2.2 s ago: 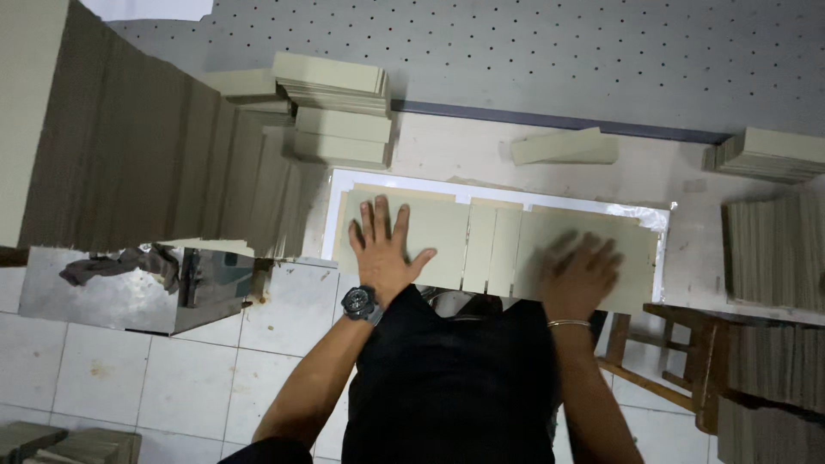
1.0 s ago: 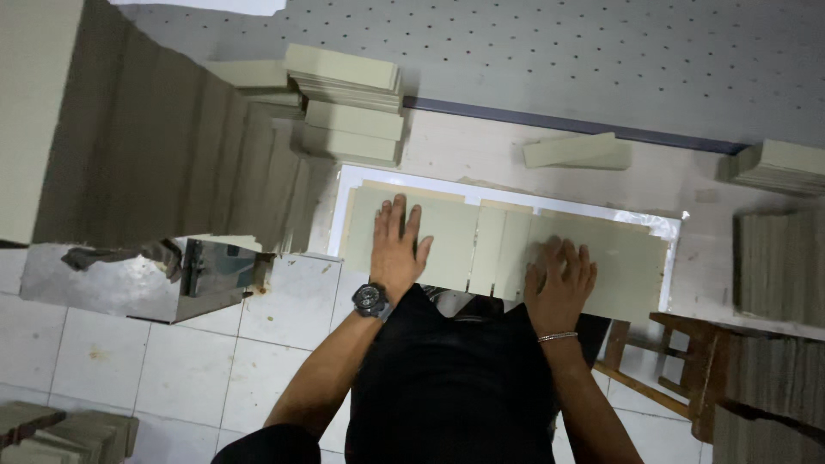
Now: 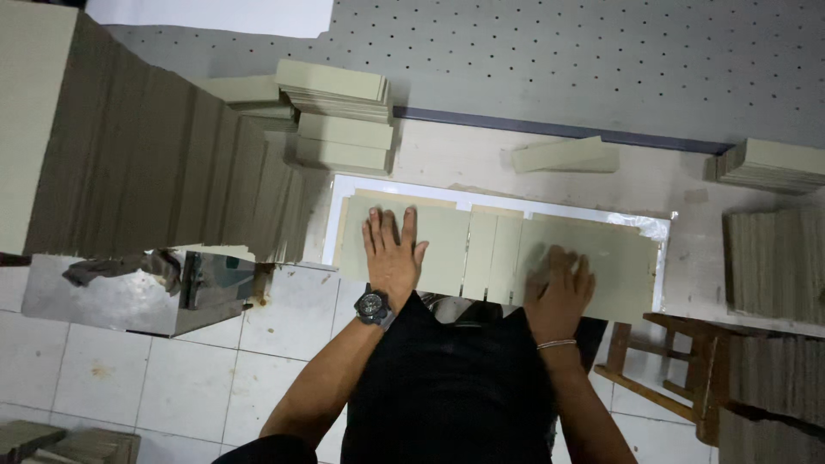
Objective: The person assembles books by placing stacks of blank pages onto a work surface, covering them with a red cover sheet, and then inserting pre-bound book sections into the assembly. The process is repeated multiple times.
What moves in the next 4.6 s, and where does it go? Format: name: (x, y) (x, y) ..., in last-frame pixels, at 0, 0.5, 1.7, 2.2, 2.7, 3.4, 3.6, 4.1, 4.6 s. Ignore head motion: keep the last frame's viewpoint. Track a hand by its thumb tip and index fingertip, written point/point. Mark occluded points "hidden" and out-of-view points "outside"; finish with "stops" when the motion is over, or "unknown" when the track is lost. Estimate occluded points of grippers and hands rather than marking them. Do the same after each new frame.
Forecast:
red cover sheet with white back: (213, 14) (213, 14) (213, 14) outside outside outside outside (490, 166) (685, 171)
left hand: (430, 238)/(409, 207) (425, 225)/(414, 204) (429, 223)/(400, 195) (428, 222)/(398, 193) (428, 221)/(399, 196) (426, 220)/(398, 196) (464, 188)/(433, 147) (487, 141)/(498, 109) (440, 131)/(446, 101)
right hand: (534, 273)/(555, 246) (517, 262)/(533, 236) (400, 81)/(409, 40) (433, 42)/outside (437, 68)/(451, 23) (488, 28)/(470, 10) (515, 104)/(499, 88) (773, 189)/(774, 191) outside

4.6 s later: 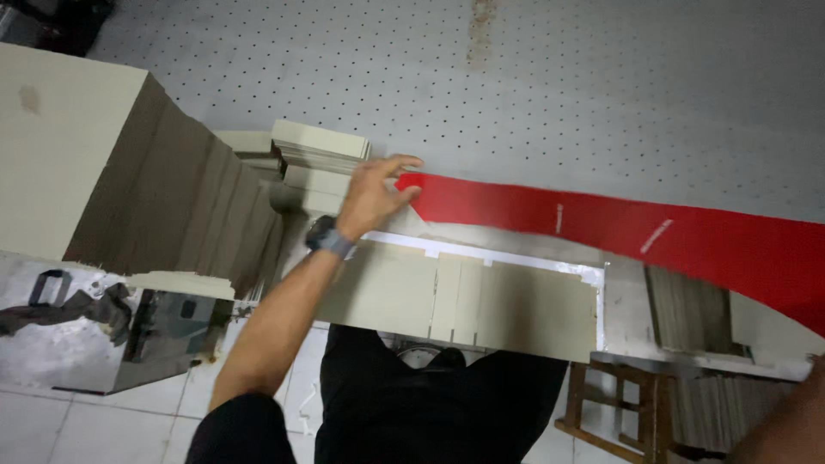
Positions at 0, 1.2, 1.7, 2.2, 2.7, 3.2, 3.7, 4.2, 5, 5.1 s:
red cover sheet with white back: (606, 226) (456, 308) (458, 303) (464, 303) (464, 303) (466, 297) (466, 300) (469, 298) (460, 294) (462, 296)
left hand: (416, 190)/(422, 167) (332, 260)/(318, 255) (329, 265)/(311, 262) (328, 262)/(306, 258) (327, 260)/(307, 256) (363, 256)/(339, 232) (393, 267)/(379, 238) stops
right hand: (790, 293)/(805, 305) (623, 309)/(621, 301) (605, 304)/(604, 298) (586, 298)/(594, 289) (585, 296)/(593, 289) (521, 289)/(551, 269) (393, 286)/(414, 256) (556, 302)/(585, 280) (421, 289)/(449, 258) (421, 288)/(449, 258)

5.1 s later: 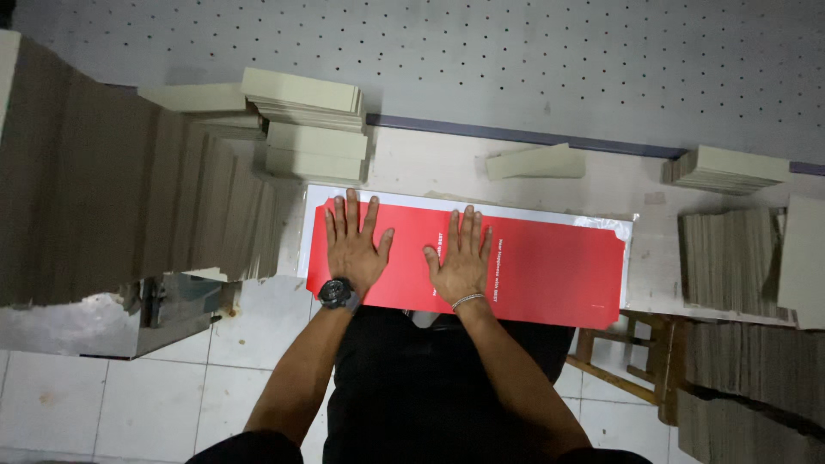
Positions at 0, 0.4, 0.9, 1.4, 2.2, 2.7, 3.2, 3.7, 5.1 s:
red cover sheet with white back: (469, 264) (470, 265) (475, 263) (552, 121) (737, 76) stops
large grey board panel: hidden hidden hidden (409, 125) (661, 61) stops
large grey board panel: hidden hidden hidden (680, 138) (820, 91) stops
narrow grey spine strip: hidden hidden hidden (530, 119) (728, 74) stops
narrow grey spine strip: hidden hidden hidden (565, 122) (754, 78) stops
narrow grey spine strip: (528, 160) (528, 160) (528, 160) (529, 162) (530, 164) (597, 259) (505, 265) (493, 276) (487, 260)
narrow grey spine strip: hidden hidden hidden hidden (519, 174) (548, 165) (462, 232) (460, 273) (463, 257)
left hand: (393, 228)/(375, 197) (393, 283)/(384, 243) (325, 281)/(358, 262) (357, 56)/(355, 35) (476, 156)/(476, 137) (518, 175)/(517, 152) (464, 259)/(439, 237) (469, 294)/(443, 283) (473, 263)/(469, 222)
right hand: (426, 249)/(455, 214) (524, 306)/(572, 257) (641, 324)/(611, 283) (773, 113)/(799, 122) (547, 176)/(553, 153) (578, 295)/(599, 286) (490, 289)/(516, 277) (478, 298)/(505, 280) (493, 267)/(517, 235)

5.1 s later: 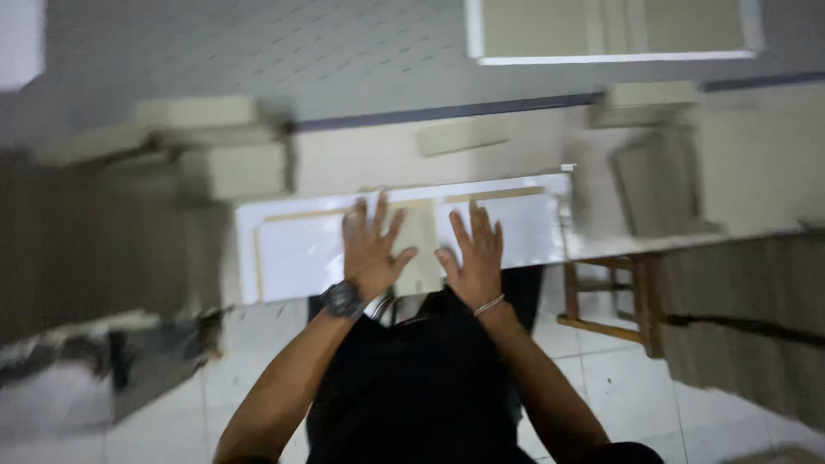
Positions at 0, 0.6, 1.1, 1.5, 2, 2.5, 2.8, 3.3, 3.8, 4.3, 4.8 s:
large grey board panel: (761, 165) (811, 174) outside (804, 314) (760, 291) (772, 375) (553, 278) (507, 242) stops
large grey board panel: hidden hidden hidden (754, 165) (788, 153) (519, 135) (338, 236) (327, 268) stops
left hand: (417, 251)/(403, 212) (672, 206)/(719, 183) (777, 288)/outside (731, 150)/(704, 118) (763, 117)/(753, 101) (475, 190)/(469, 163) (366, 288)/(363, 294) (364, 309)/(352, 294) (354, 293)/(355, 297) (351, 283)/(355, 298) (343, 283)/(351, 303)
right hand: (436, 250)/(450, 214) (763, 253)/(817, 214) outside (750, 341)/(762, 337) (727, 322)/(746, 309) (709, 401)/(732, 393) (537, 320)/(545, 323) (508, 274)/(513, 278) (529, 288)/(510, 305) (377, 270)/(380, 231) (381, 260)/(385, 228)

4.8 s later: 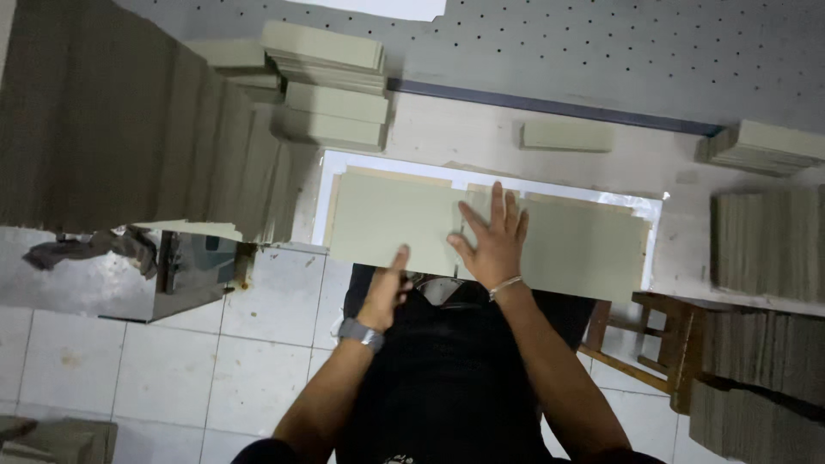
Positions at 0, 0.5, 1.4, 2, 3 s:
cover sheet with white back: (371, 8) (371, 8) (371, 8) outside outside
left hand: (408, 247)/(404, 269) (439, 229)/(432, 210) (447, 215)/(457, 204) (441, 214)/(453, 201) (409, 202)/(407, 174)
right hand: (449, 235)/(461, 204) (541, 249)/(568, 227) (534, 100)/(542, 57) (529, 14)/outside (593, 30)/outside

